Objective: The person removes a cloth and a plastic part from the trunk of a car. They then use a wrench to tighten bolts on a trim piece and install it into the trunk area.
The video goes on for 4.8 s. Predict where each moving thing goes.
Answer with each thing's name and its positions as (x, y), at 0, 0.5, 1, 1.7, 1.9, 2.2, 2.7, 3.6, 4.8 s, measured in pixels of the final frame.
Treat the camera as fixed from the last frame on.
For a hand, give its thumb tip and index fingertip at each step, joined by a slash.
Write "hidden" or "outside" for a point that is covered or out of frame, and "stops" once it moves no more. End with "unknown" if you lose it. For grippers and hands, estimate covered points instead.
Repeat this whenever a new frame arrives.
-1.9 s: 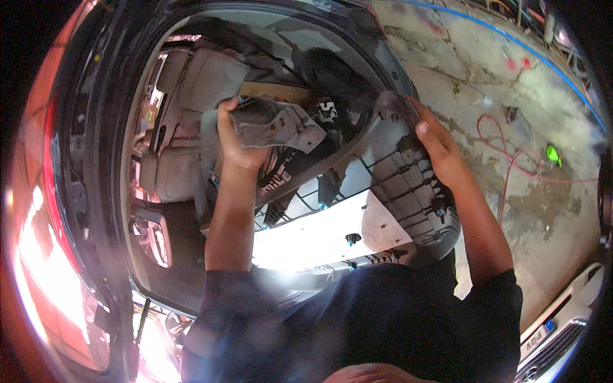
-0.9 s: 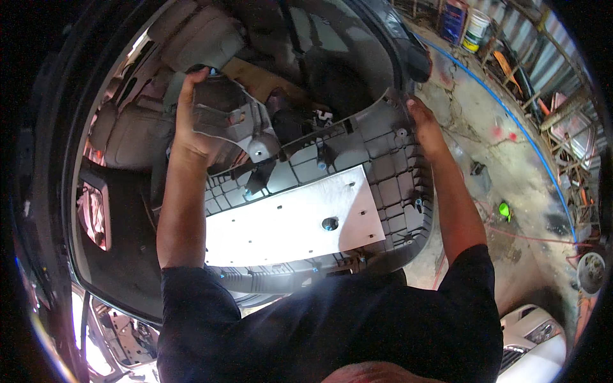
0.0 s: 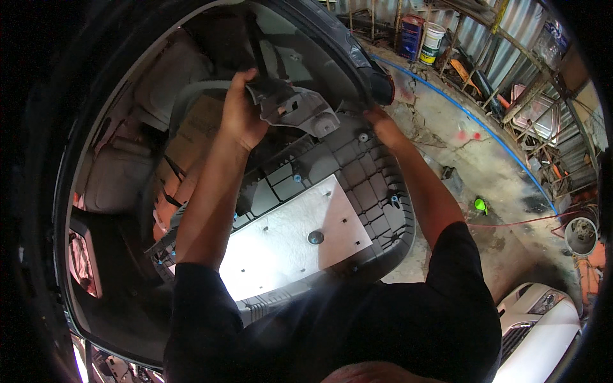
grey curved plastic trim piece: (218, 88) (152, 132) (213, 110) (325, 47) (360, 3) outside outside hidden hidden
large grey trim panel with white pad: (283, 237) (278, 244) (274, 256) stops
left hand: (251, 70)/(273, 71) (174, 122)/(203, 120) (261, 92)/(295, 99) (367, 30)/(388, 58) outside/(439, 27) unknown
right hand: (364, 118)/(362, 106) (354, 135)/(357, 125) (343, 135)/(356, 107) (345, 154)/(352, 123) (376, 146)/(387, 104) unknown

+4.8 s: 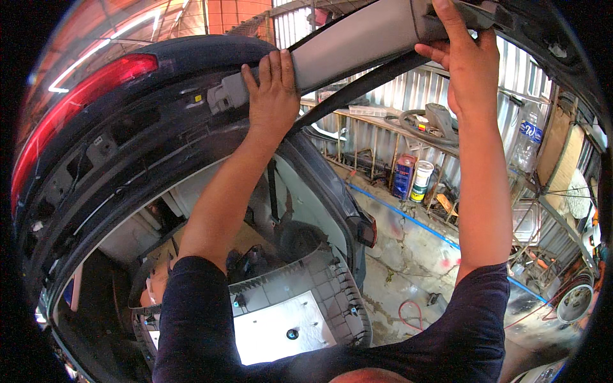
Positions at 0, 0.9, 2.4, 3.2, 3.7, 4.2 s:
grey curved plastic trim piece: (345, 46) (258, 266) outside (254, 362) (219, 344) (187, 335)
large grey trim panel with white pad: (251, 335) (251, 335) (239, 326) (244, 326) (237, 319) (252, 291)
left hand: (290, 84)/(283, 52) (216, 287)/(210, 269) outside (241, 362)/(230, 359) (243, 375)/(227, 369) (250, 373)/(230, 362)
right hand: outside/(448, 4) (375, 280)/(379, 265) (340, 262)/(339, 248) (352, 293)/(349, 295) (349, 285)/(350, 276) (343, 238)/(333, 235)

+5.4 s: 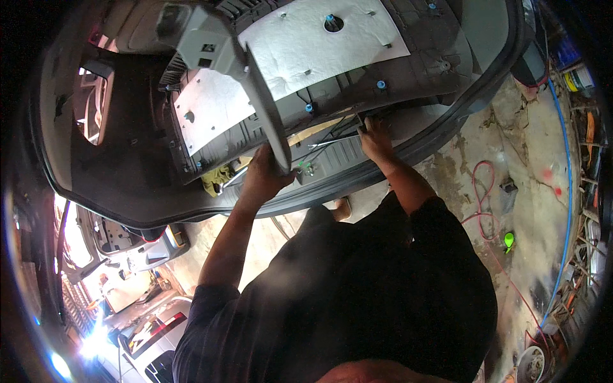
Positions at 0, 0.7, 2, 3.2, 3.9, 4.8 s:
grey curved plastic trim piece: (257, 96) (298, 102) (353, 26) outside hidden hidden
metal forked clip pry tool: (337, 140) (363, 169) (475, 152) hidden hidden hidden
left hand: (294, 176)/(281, 147) (295, 172)/(284, 153) (305, 90)/(294, 61) (382, 107)/(356, 27) unknown
right hand: (359, 131)/(362, 123) (386, 182)/(389, 179) (486, 184)/(488, 185) unknown

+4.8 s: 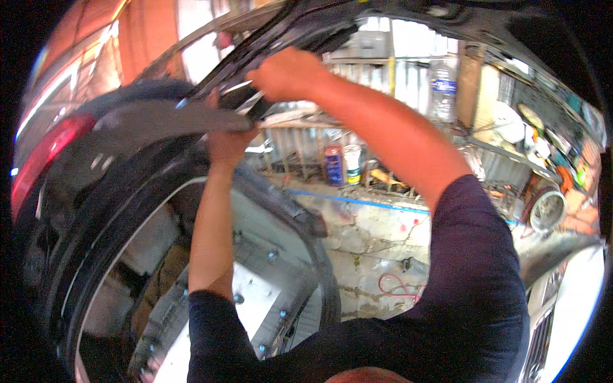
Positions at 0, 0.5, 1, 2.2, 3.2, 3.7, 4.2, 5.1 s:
grey curved plastic trim piece: (148, 124) (154, 206) (190, 345) outside outside outside (273, 341) (285, 199)
metal forked clip pry tool: (238, 87) (245, 134) (292, 283) (250, 339) (260, 371) outside (317, 314) (403, 147)
small blue trim clip: (217, 126) (216, 143) hidden (265, 363) hidden hidden hidden hidden
left hand: (255, 124)/(217, 92) (249, 176)/(219, 138) (279, 340)/(255, 314) outside/(249, 369) outside/(268, 358) (289, 377)/(281, 361) (278, 378)/(247, 362) (245, 229)/(237, 197)
right hand: (263, 86)/(264, 84) (271, 136)/(273, 131) (306, 286)/(304, 282) (269, 360)/(265, 361) (285, 382)/(273, 381) outside (317, 327)/(309, 320) (379, 149)/(380, 138)

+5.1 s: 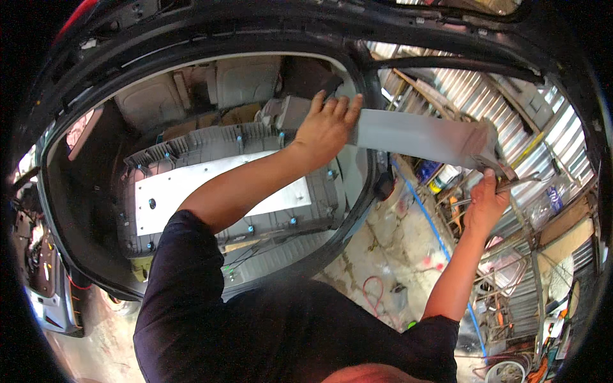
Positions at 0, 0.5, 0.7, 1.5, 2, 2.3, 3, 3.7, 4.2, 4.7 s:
grey curved plastic trim piece: (393, 131) (438, 53) (439, 35) (434, 38) (444, 21) (442, 20) (445, 23) outside outside outside
metal forked clip pry tool: (503, 187) (551, 132) (556, 124) (513, 149) (519, 56) (507, 41) (492, 34) (440, 119) (406, 192) (420, 181)
left hand: (340, 125)/(358, 97) (382, 50)/(388, 22) (387, 31)/(391, 9) (384, 32)/(380, 6) (373, 16)/(371, 2) (371, 18)/outside (400, 24)/(408, 0) (386, 21)/outside (379, 22)/(386, 11) (376, 22)/(379, 13)
right hand: (487, 170)/(494, 164) (526, 113)/(533, 107) (527, 102)/(536, 96) (496, 121)/(512, 109) (500, 47)/(505, 61) (489, 35)/(492, 50) (482, 30)/(492, 51) (430, 114)/(440, 115) (390, 193)/(391, 191) (406, 182)/(405, 180)

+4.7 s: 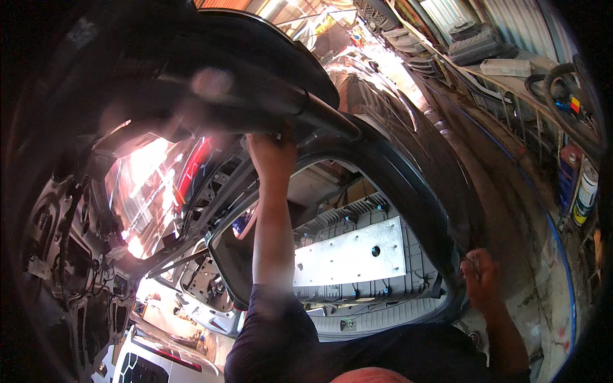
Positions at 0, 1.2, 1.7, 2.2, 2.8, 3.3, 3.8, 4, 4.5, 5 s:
grey curved plastic trim piece: (201, 124) hidden hidden hidden (281, 41) (278, 74) (277, 85) (279, 79) (263, 102) (247, 101)
metal forked clip pry tool: (471, 268) (380, 313) (385, 272) (380, 274) (373, 277) stops
right hand: (465, 265)/(469, 260) (383, 315)/(388, 313) (386, 275)/(389, 270) (382, 281)/(386, 278) (225, 111)/(228, 94) (248, 160)/(260, 150) (261, 132)/(272, 122) (265, 131)/(274, 121) (269, 119)/(239, 104) (257, 150)/(240, 130)

